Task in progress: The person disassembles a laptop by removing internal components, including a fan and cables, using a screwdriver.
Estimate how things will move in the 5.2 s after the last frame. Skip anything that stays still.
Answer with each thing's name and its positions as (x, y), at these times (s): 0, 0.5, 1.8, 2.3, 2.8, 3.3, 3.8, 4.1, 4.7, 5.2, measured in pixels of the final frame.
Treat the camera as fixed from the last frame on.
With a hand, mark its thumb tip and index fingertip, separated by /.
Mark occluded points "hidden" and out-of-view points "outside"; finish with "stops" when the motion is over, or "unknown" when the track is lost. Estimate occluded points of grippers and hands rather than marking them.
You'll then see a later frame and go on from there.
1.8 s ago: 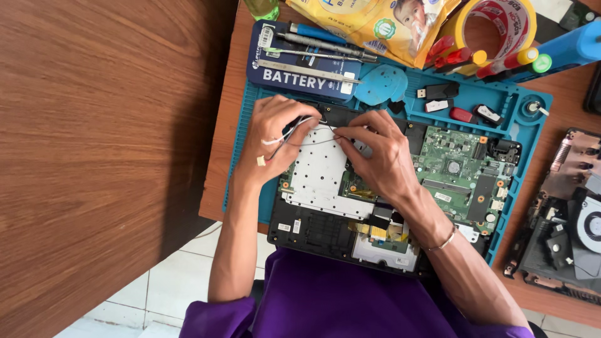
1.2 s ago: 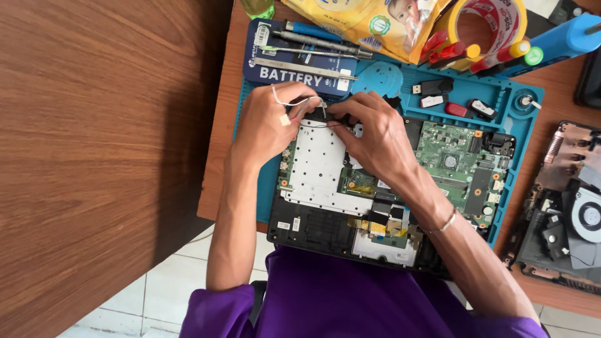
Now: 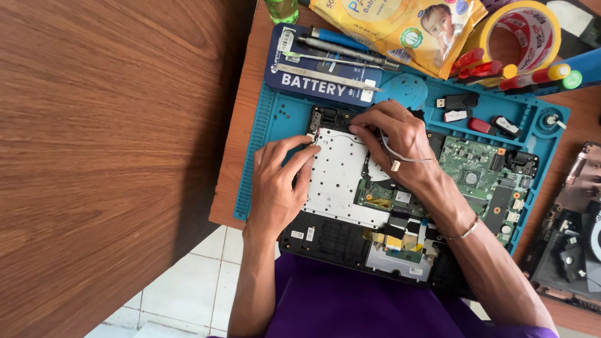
black power jack cable with white connector: (384, 144) (375, 132) (361, 151) (361, 159) (353, 138) (331, 103) (315, 121) (315, 124) (289, 135) (282, 169)
thin white and black antenna wires: (336, 133) (336, 133) (334, 132) (331, 131) (363, 164) (380, 162) (379, 162) (379, 164) (375, 165) (371, 171)
left hand: (312, 162)/(317, 149) (313, 161)/(317, 149) (310, 160)/(316, 147) (312, 161)/(316, 148) (346, 139)/(347, 122) (339, 112)/(338, 110) (322, 129)/(324, 125) (320, 126)/(320, 119) (292, 119)/(289, 118) (299, 133)/(298, 130)
right hand: (354, 129)/(356, 123) (354, 124)/(358, 118) (352, 129)/(353, 123) (349, 133)/(354, 127) (350, 138)/(361, 125) (356, 135)/(357, 124) (357, 135)/(359, 128) (358, 135)/(361, 127) (357, 133)/(360, 127) (362, 144)/(357, 122)

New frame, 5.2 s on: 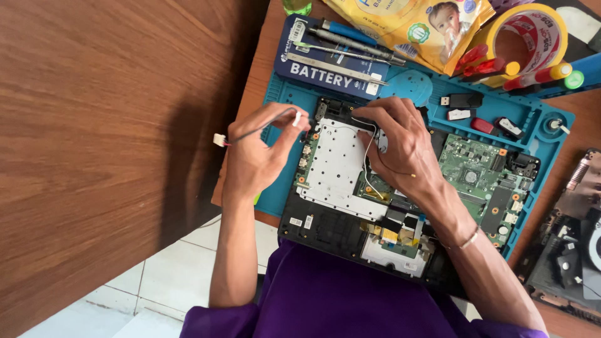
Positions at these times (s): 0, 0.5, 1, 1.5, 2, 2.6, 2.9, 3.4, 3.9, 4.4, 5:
black power jack cable with white connector: (278, 116) (334, 135) (364, 145) (358, 159) (366, 160) (367, 169) outside stops
thin white and black antenna wires: (367, 152) (378, 173) (378, 173) (378, 173) (378, 173) (378, 173) (378, 173) (378, 173) (378, 173) (376, 143) (417, 81)
left hand: (302, 118)/(301, 115) (337, 130)/(326, 126) (362, 148)/(357, 153) (353, 156)/(350, 151) (348, 143)/(342, 140) (348, 149)/(337, 155) (348, 169)/(338, 174) (343, 179)/(340, 177) (309, 161)/(311, 145) (338, 175)/(341, 152) (314, 126)/(318, 112)
right hand: (363, 135)/(359, 113) (356, 217)/(355, 132) (386, 181)/(384, 165) (398, 187)/(402, 168) (413, 170)/(423, 151) (404, 161)/(415, 139) (432, 176)/(453, 160) (413, 196)/(423, 165) (373, 160)/(369, 121) (367, 140)/(364, 130) (384, 85)/(378, 82)

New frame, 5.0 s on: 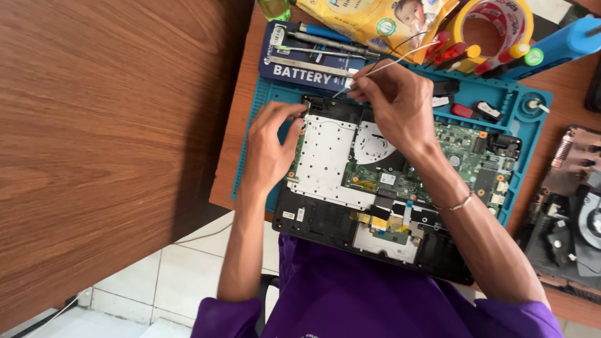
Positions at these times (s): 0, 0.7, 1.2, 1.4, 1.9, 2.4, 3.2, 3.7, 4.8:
thin white and black antenna wires: (385, 66) (377, 95) (377, 107) stops
lime green screwdriver: (251, 176) (251, 176) (253, 170) (250, 173) (244, 154) (268, 124) hidden hidden hidden
left hand: (300, 122)/(303, 109) (290, 110)/(298, 103) (260, 169)/(247, 167) (259, 168)/(248, 169) (261, 135)/(253, 132) (277, 112)/(267, 112) (290, 100)/(289, 105) (298, 100)/(297, 99) (317, 87)/(313, 88)
right hand: (363, 76)/(358, 75) (363, 90)/(365, 84) (387, 142)/(395, 109) (379, 168)/(384, 134) (323, 172)/(319, 137) (317, 167)/(315, 127) stops

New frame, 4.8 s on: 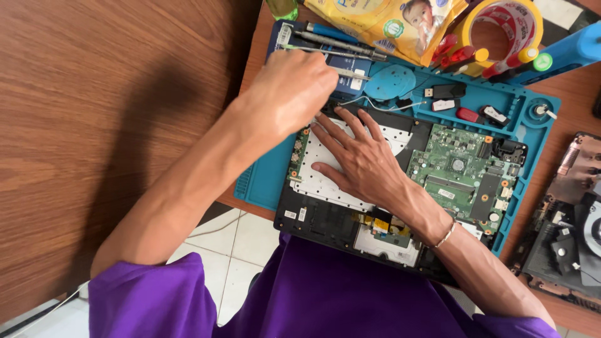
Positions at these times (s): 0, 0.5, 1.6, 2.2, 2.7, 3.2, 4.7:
left hand: (320, 87)/(315, 88) (312, 91)/(312, 90) (308, 101)/(306, 103) (323, 94)/(317, 93) (316, 95)/(313, 97) (310, 104)/(310, 104) (307, 102)/(307, 102)

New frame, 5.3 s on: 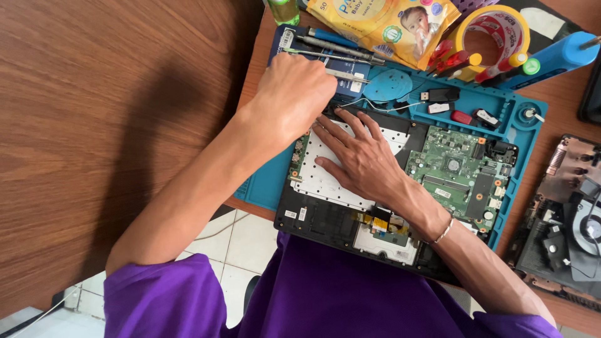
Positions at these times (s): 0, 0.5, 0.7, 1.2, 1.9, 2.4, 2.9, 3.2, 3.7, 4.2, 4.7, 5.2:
lime green screwdriver: hidden hidden hidden hidden (254, 121) (240, 147) (239, 149) (234, 147) (232, 150) (271, 110) (292, 107) hidden
left hand: (307, 101)/(308, 101) (307, 99)/(308, 100) (305, 104)/(306, 105) (303, 101)/(302, 103) (269, 121)/(248, 134) (252, 141)/(240, 151) (251, 143)/(239, 154) (245, 140)/(239, 146) (241, 142)/(236, 147) (279, 108)/(271, 111) (292, 108)/(283, 108) (304, 91)/(302, 95)
right hand: (317, 161)/(316, 126) (320, 156)/(317, 126) (322, 149)/(319, 125) (316, 130)/(316, 118) (312, 123)/(315, 117) (314, 117)/(313, 115) (310, 115)/(314, 113) (293, 112)/(295, 110) (299, 108)/(295, 102) (321, 130)/(315, 117) stops

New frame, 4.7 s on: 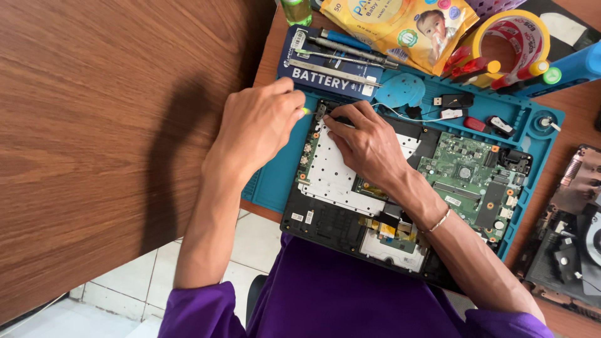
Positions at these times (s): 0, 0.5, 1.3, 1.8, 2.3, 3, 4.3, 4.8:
left hand: (303, 112)/(293, 112) (316, 95)/(313, 100) (320, 88)/(322, 86) (331, 94)/(330, 93) (316, 101)/(320, 84) (314, 93)/(317, 86) (326, 105)/(320, 107) (331, 97)/(330, 96)
right hand: (331, 134)/(325, 121) (333, 135)/(327, 122) (334, 136)/(327, 120) (334, 138)/(329, 127) (333, 138)/(326, 120) (334, 140)/(328, 124) (339, 146)/(333, 130) (340, 145)/(335, 125)

